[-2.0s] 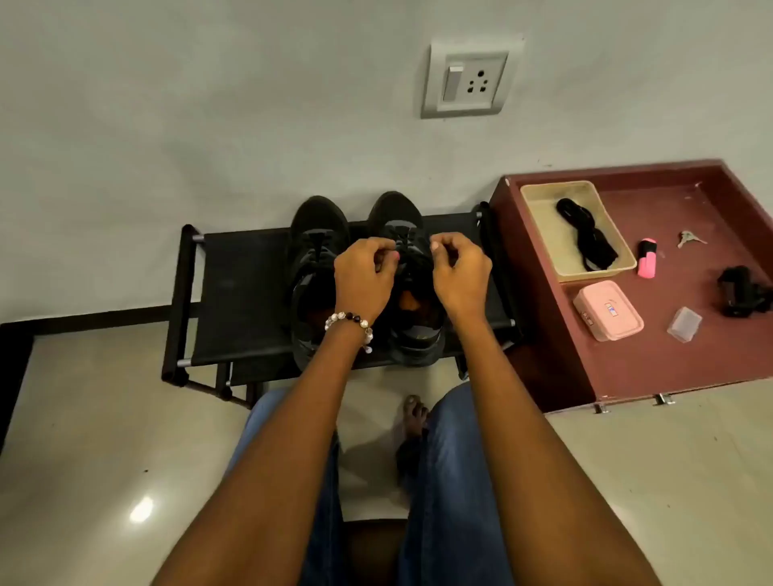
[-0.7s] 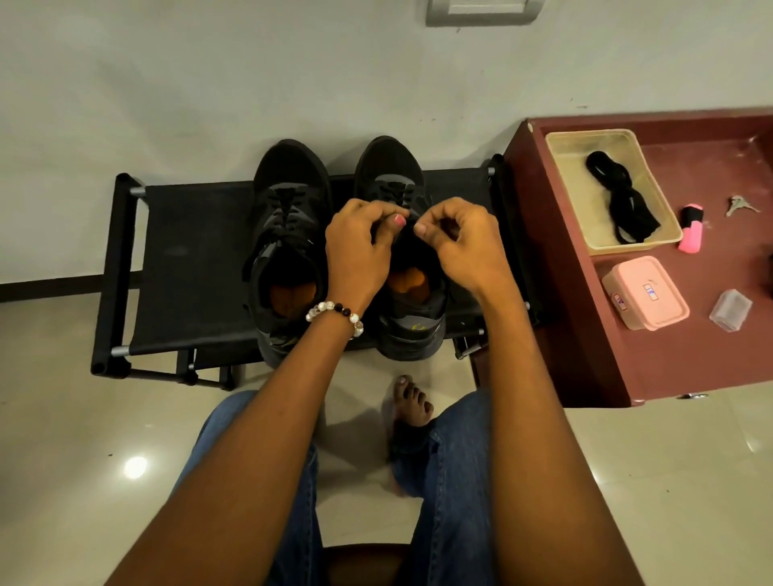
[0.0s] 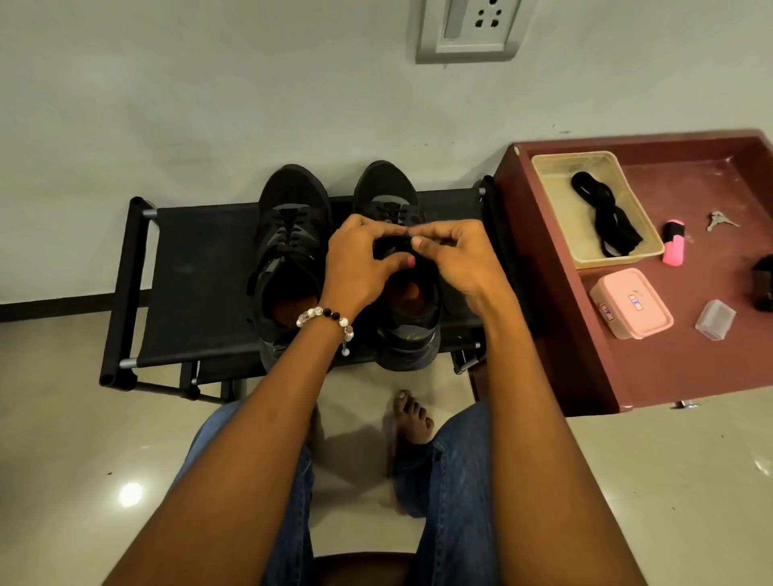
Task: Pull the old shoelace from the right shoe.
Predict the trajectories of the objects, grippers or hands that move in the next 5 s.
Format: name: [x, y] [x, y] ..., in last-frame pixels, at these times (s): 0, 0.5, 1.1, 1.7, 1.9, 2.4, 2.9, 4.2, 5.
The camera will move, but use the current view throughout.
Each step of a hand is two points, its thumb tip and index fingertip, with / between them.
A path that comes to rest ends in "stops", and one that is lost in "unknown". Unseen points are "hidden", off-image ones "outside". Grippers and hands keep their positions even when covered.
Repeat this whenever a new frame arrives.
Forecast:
black shoelace: [406, 238] [471, 231] [405, 236] [390, 233] [405, 239] [399, 237] [394, 235] [400, 225] [408, 231]
left hand: [413, 257]/[404, 225] [404, 254]/[393, 224] [401, 235]/[404, 240] [376, 224]/[359, 257] [398, 226]/[393, 220] [387, 233]/[393, 235] [380, 233]/[382, 217] [335, 184]/[327, 149] [397, 238]/[403, 222]
right hand: [412, 242]/[408, 233] [565, 206]/[567, 198] [410, 255]/[414, 230] [400, 254]/[402, 230] [411, 248]/[413, 243] [402, 258]/[401, 232] [402, 247]/[407, 242] [528, 199]/[547, 166] [431, 246]/[416, 240]

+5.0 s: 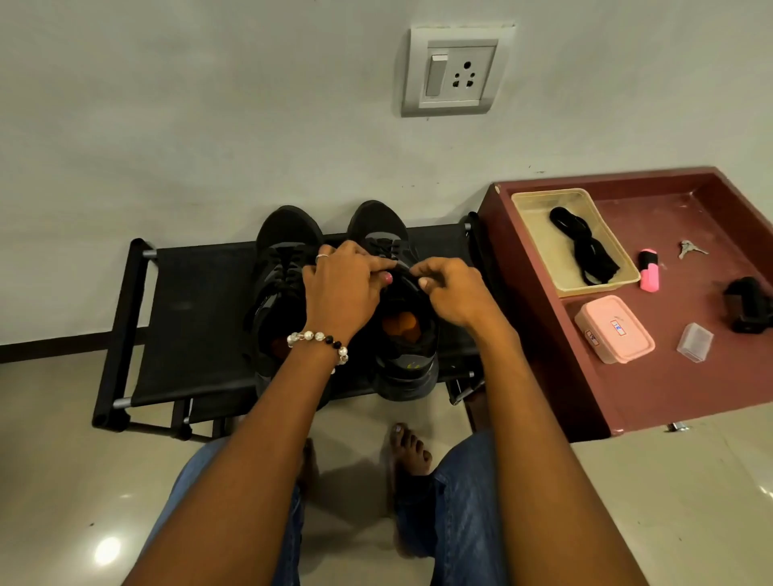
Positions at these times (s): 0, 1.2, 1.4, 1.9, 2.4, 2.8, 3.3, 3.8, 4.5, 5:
black shoelace: [399, 266] [397, 264] [399, 262] [394, 259] [400, 260] [380, 255] [402, 264] [383, 256] [383, 256] [402, 258]
left hand: [388, 272]/[394, 257] [376, 279]/[379, 246] [382, 278]/[393, 257] [376, 254]/[374, 260] [401, 269]/[397, 262] [349, 232]/[337, 217] [393, 257]/[394, 259] [377, 227]/[377, 226] [361, 223]/[363, 225] [400, 266]/[394, 264]
right hand: [421, 279]/[407, 274] [414, 302]/[431, 283] [416, 302]/[435, 281] [413, 296]/[434, 292] [410, 292]/[435, 295] [412, 292]/[438, 297] [411, 293]/[434, 298] stops

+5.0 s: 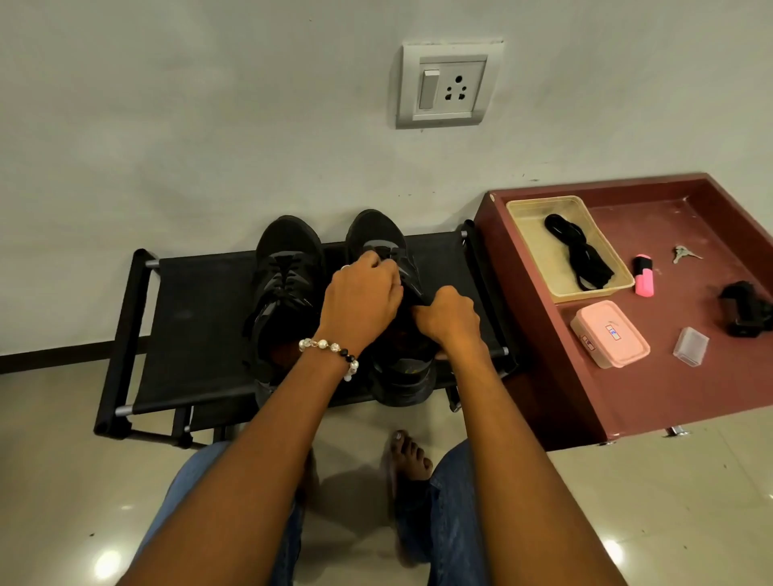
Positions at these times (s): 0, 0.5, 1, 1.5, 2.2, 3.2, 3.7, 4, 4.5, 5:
black shoelace: [399, 266] [376, 269] [381, 271] [396, 273] [410, 272] [387, 268] [385, 269] [393, 271] [384, 271] [393, 269]
left hand: [396, 273]/[391, 272] [355, 255]/[348, 250] [377, 302]/[370, 317] [379, 301]/[369, 313] [387, 306]/[367, 302] [389, 309]/[365, 299] [389, 309]/[365, 297] [390, 307]/[364, 293] [389, 310]/[369, 300] [392, 291]/[365, 294]
right hand: [408, 305]/[429, 308] [399, 296]/[406, 264] [394, 275]/[392, 267] [431, 272]/[415, 261] [456, 233]/[456, 228] [397, 269]/[398, 264] [394, 277]/[396, 286] [435, 242]/[430, 243] [396, 284]/[392, 283] [404, 281]/[416, 268]

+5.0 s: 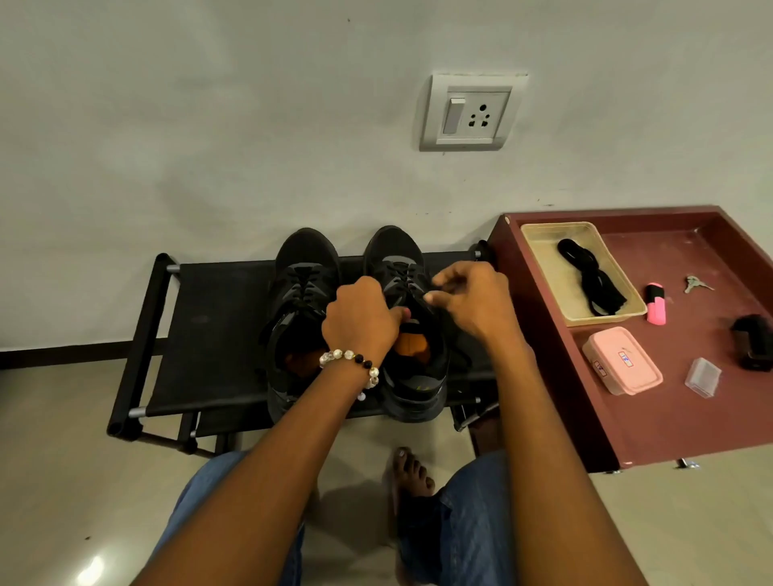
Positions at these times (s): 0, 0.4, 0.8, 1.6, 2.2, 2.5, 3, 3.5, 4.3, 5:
black shoelace: [411, 285] [411, 286] [421, 284] [419, 285] [403, 280] [419, 282] [402, 269] [425, 282] [399, 275] [413, 279]
left hand: [409, 306]/[382, 308] [395, 298]/[399, 268] [400, 305]/[399, 298] [410, 293]/[409, 283] [374, 264]/[373, 259] [407, 291]/[405, 289] [353, 224]/[359, 229] [426, 286]/[415, 275] [365, 216]/[372, 225] [403, 272]/[389, 286]
right hand: [421, 298]/[433, 285] [431, 319]/[443, 313] [426, 320]/[439, 324] [426, 325]/[435, 324] [428, 327]/[432, 327] [427, 323]/[433, 327] stops

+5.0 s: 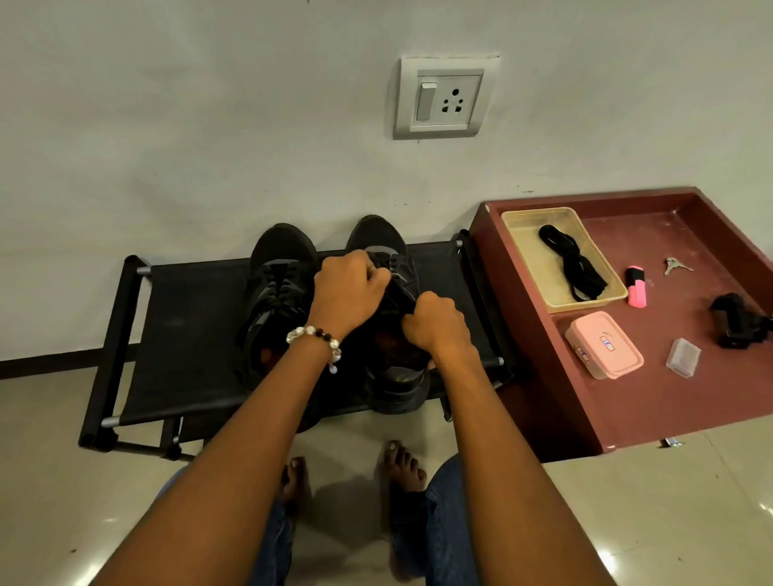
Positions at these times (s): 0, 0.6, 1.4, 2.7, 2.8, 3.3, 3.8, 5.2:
black shoelace: [391, 272] [371, 269] [379, 273] [401, 270] [398, 270] [383, 274] [394, 269] [387, 271]
left hand: [380, 265]/[367, 280] [328, 257]/[326, 281] [372, 308]/[361, 314] [378, 312]/[359, 309] [379, 310]/[358, 307] [376, 306]/[358, 308] [377, 308]/[355, 305] [378, 305]/[355, 299]
right hand: [407, 315]/[419, 315] [410, 320]/[419, 319] [389, 276]/[390, 270] [445, 256]/[446, 243] [434, 249]/[433, 236] [388, 285]/[390, 285] [439, 232]/[425, 235] [406, 261]/[403, 277]

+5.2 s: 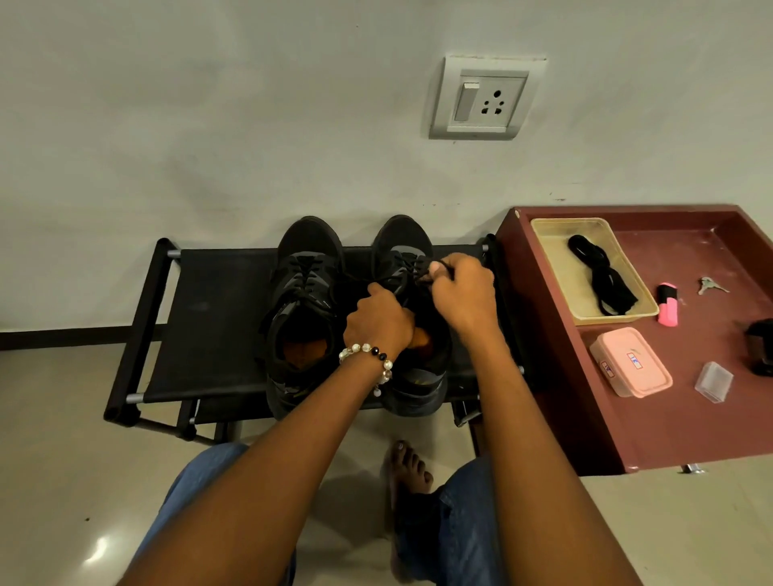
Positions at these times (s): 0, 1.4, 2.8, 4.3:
left hand: [401, 304]/[378, 297] [420, 278]/[414, 271] [421, 273]/[416, 272] [373, 221]/[379, 228]
right hand: [434, 262]/[430, 278] [444, 306]/[456, 304] [432, 314]/[441, 314] [433, 319]/[439, 316]

